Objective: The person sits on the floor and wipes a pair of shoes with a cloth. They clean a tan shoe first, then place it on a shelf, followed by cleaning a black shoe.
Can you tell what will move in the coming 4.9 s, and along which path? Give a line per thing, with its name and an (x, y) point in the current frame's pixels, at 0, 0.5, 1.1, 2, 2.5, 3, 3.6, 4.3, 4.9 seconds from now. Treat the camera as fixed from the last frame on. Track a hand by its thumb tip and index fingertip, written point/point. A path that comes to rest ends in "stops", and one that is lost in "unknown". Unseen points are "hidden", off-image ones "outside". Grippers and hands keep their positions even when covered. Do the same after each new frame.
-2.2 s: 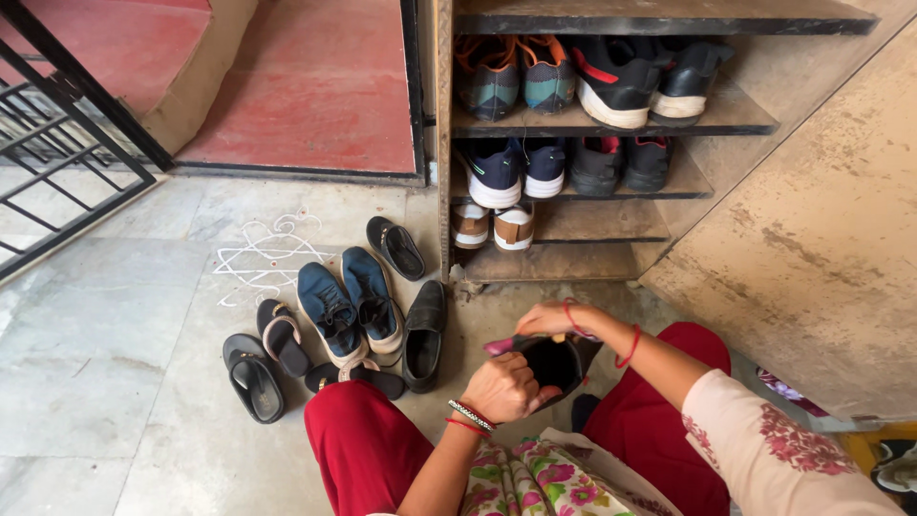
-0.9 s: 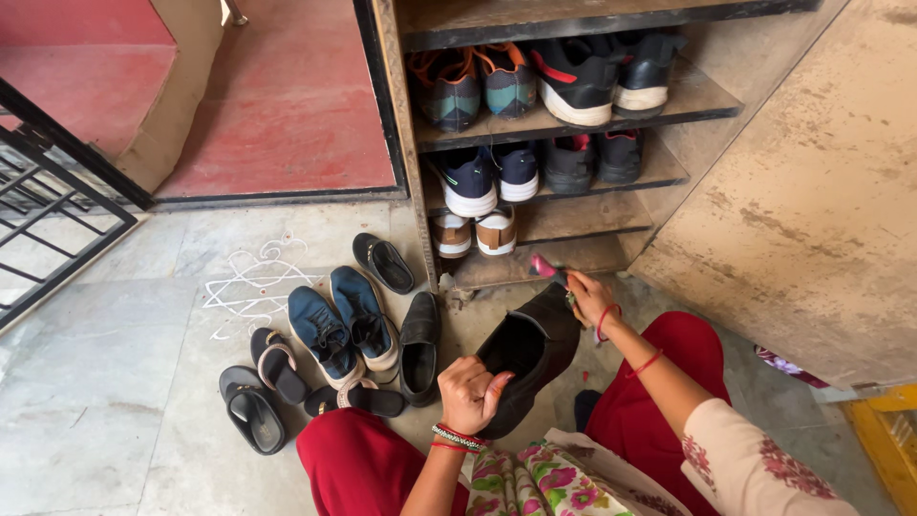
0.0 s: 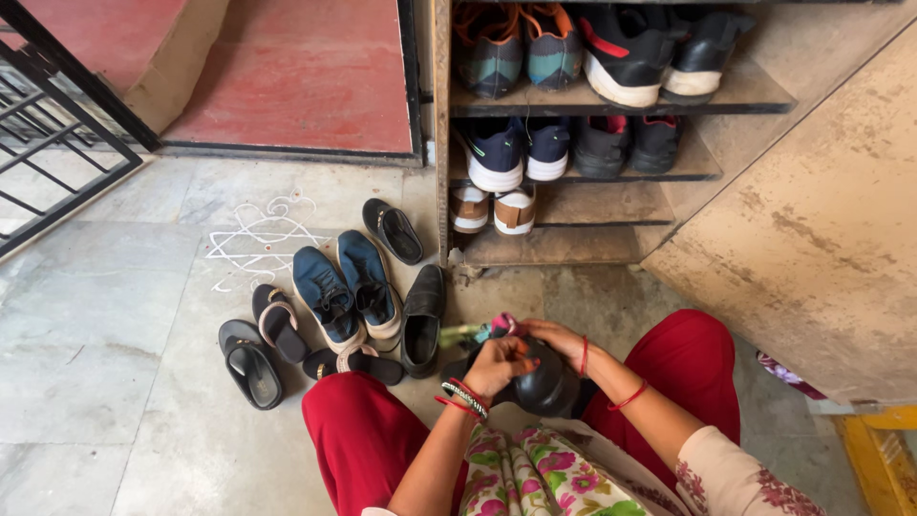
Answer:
black leather loafer: (539, 377) (529, 366) (490, 315) (516, 338) (507, 352) (541, 366) (556, 360) (534, 352) (540, 355)
multicoloured cloth: (487, 330) (505, 324) (509, 319) (534, 277) (491, 293) (517, 287) (522, 303) (533, 295) (537, 297)
left hand: (534, 365)/(527, 358) (524, 341)/(519, 335) (468, 314)/(468, 316) (496, 320)/(479, 347) (490, 318)/(482, 345) (570, 420)/(539, 411) (577, 428)/(546, 419) (569, 412)/(538, 405) (559, 401)/(536, 381)
right hand: (528, 333)/(515, 328) (523, 324)/(520, 322) (510, 361)/(503, 332) (541, 283)/(531, 276) (525, 330)/(513, 309) (535, 300)/(521, 295) (528, 302)/(523, 298) (561, 313)/(545, 308) (547, 317)/(549, 304)

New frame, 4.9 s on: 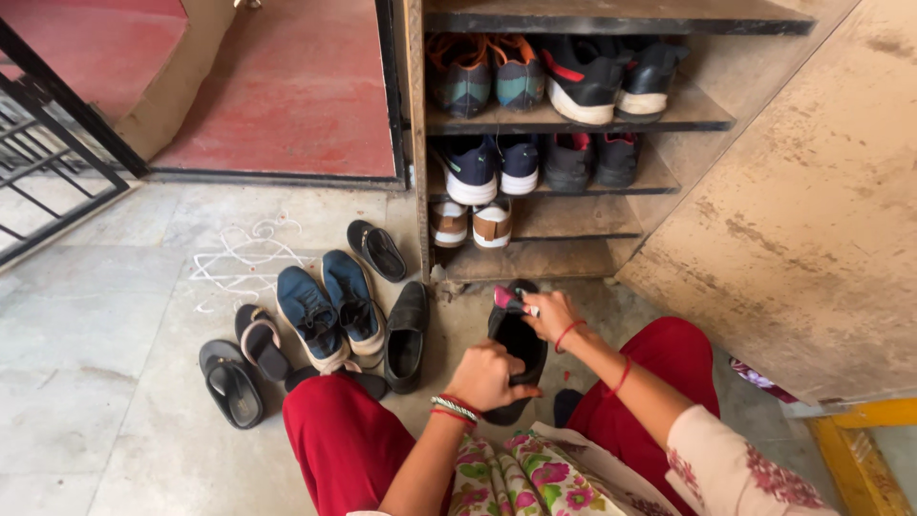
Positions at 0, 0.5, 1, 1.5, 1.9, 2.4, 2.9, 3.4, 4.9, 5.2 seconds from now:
black leather loafer: (516, 351) (521, 335) (458, 322) (470, 335) (438, 353) (481, 358) (495, 343) (507, 381) (499, 338) (478, 341)
multicoloured cloth: (514, 300) (487, 303) (485, 313) (442, 296) (441, 298) (440, 305) (464, 278) (484, 329) (482, 287) (477, 296)
left hand: (535, 394)/(513, 376) (535, 350)/(526, 344) (438, 315)/(444, 311) (433, 300)/(456, 327) (420, 313)/(449, 303) (424, 318)/(456, 337) (445, 341)/(455, 361) (484, 376)/(451, 391) (520, 342)/(494, 359) (501, 331)/(475, 352)
right hand: (524, 319)/(526, 307) (503, 305)/(518, 304) (494, 371)/(482, 343) (472, 297)/(450, 285) (462, 336)/(448, 317) (474, 314)/(460, 305) (494, 288)/(481, 277) (492, 328)/(490, 331) (514, 283)/(502, 276) (509, 322)/(498, 306)

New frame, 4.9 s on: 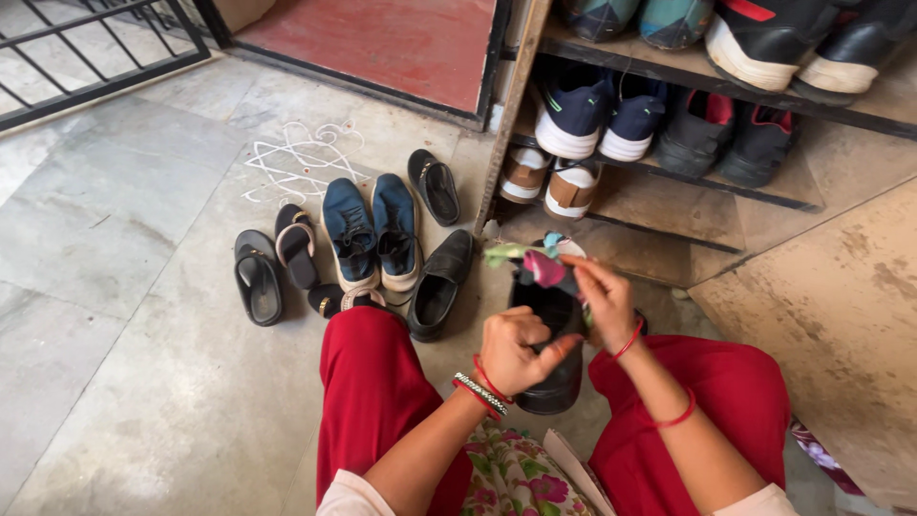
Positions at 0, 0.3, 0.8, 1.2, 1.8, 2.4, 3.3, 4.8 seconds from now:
black leather loafer: (547, 330) (520, 325) (563, 373) (566, 411) (555, 364) (553, 354) (486, 340) (549, 354)
multicoloured cloth: (539, 265) (530, 274) (541, 285) (469, 397) (550, 271) (549, 264) (485, 283) (535, 286)
left hand: (572, 342)/(534, 352) (549, 322)/(513, 336) (559, 455)/(518, 436) (552, 478)/(524, 453) (546, 430)/(511, 418) (542, 422)/(505, 420) (462, 277)/(459, 324) (544, 332)/(539, 332)
right hand: (578, 270)/(566, 258) (560, 313)/(551, 292) (561, 291)/(554, 285) (494, 396)/(483, 396) (557, 289)/(562, 281) (567, 281)/(563, 269) (524, 324)/(509, 302) (573, 300)/(568, 309)

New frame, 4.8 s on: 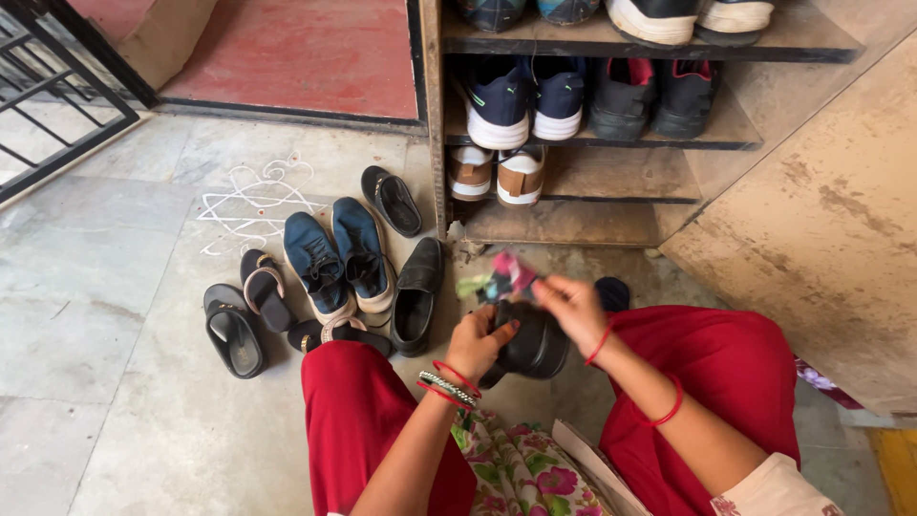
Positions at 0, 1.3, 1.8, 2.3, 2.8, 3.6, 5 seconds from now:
black leather loafer: (527, 344) (519, 321) (503, 339) (509, 345) (518, 339) (553, 394) (492, 350)
multicoloured cloth: (502, 280) (519, 235) (493, 265) (484, 273) (507, 307) (546, 342) (482, 268)
left hand: (517, 324)/(514, 324) (492, 304)/(480, 336) (478, 306)/(465, 346) (534, 350)/(491, 359) (552, 368)/(502, 374) (551, 468)/(513, 459) (508, 318)/(484, 349)
right hand: (541, 285)/(539, 295) (538, 249)/(534, 248) (521, 281)/(515, 272) (523, 274)/(508, 267) (555, 282)/(551, 300) (543, 328)/(547, 334) (509, 295)/(495, 287)

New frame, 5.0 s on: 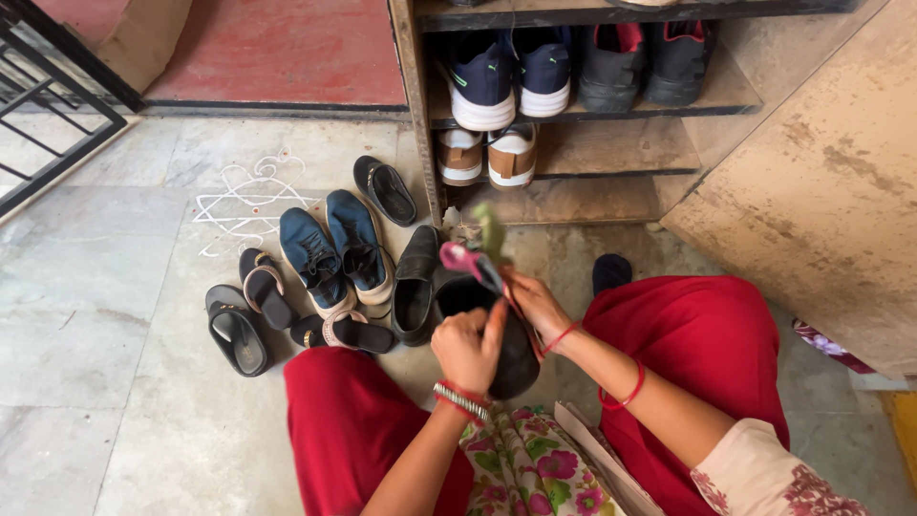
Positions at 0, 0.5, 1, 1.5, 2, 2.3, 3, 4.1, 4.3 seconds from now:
black leather loafer: (490, 337) (504, 342) (482, 318) (503, 304) (471, 272) (450, 327) (458, 300) (457, 304) (461, 287)
multicoloured cloth: (480, 255) (492, 273) (499, 245) (532, 275) (521, 261) (496, 250) (490, 254) (524, 303) (515, 318)
left hand: (505, 305)/(482, 337) (480, 277)/(509, 281) (477, 295)/(498, 307) (460, 306)/(483, 300) (433, 265)/(462, 251) (472, 270)/(501, 268) (425, 258)/(474, 280) (486, 274)/(499, 306) (510, 297)/(493, 320)
right hand: (508, 281)/(495, 274) (501, 283)/(494, 270) (514, 268)/(515, 259) (529, 291)/(511, 296) (538, 270)/(537, 269) (507, 304)/(506, 272) (515, 283)/(523, 276) (511, 300)/(503, 275) (514, 286)/(504, 266)

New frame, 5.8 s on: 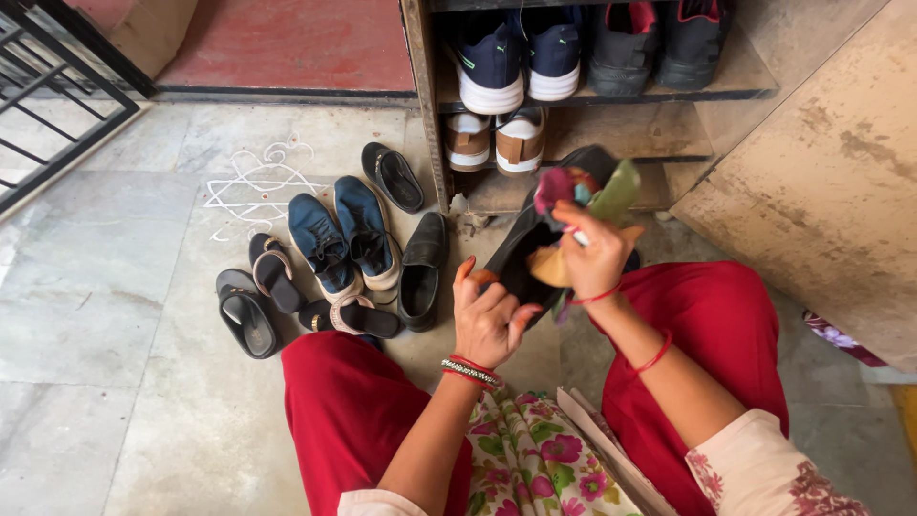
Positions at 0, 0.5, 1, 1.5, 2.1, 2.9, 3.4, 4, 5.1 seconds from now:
black leather loafer: (537, 251) (528, 310) (500, 347) (519, 327) (508, 285) (512, 310) (516, 305) (504, 305) (494, 293)
multicoloured cloth: (580, 222) (614, 239) (566, 315) (591, 285) (627, 244) (589, 243) (566, 242) (538, 245) (503, 260)
left hand: (541, 310)/(513, 310) (510, 391)/(473, 376) (548, 380)/(523, 366) (515, 353)/(474, 360) (506, 322)/(467, 340) (495, 350)/(464, 359) (513, 323)/(481, 341) (495, 331)/(471, 345) (434, 291)/(440, 324)
right hand: (573, 231)/(562, 209) (565, 224)/(565, 226) (487, 313)/(491, 323) (539, 264)/(540, 265) (671, 199)/(648, 201) (599, 214)/(609, 212) (599, 214)/(593, 194) (542, 248)/(535, 235) (515, 287)/(511, 259)

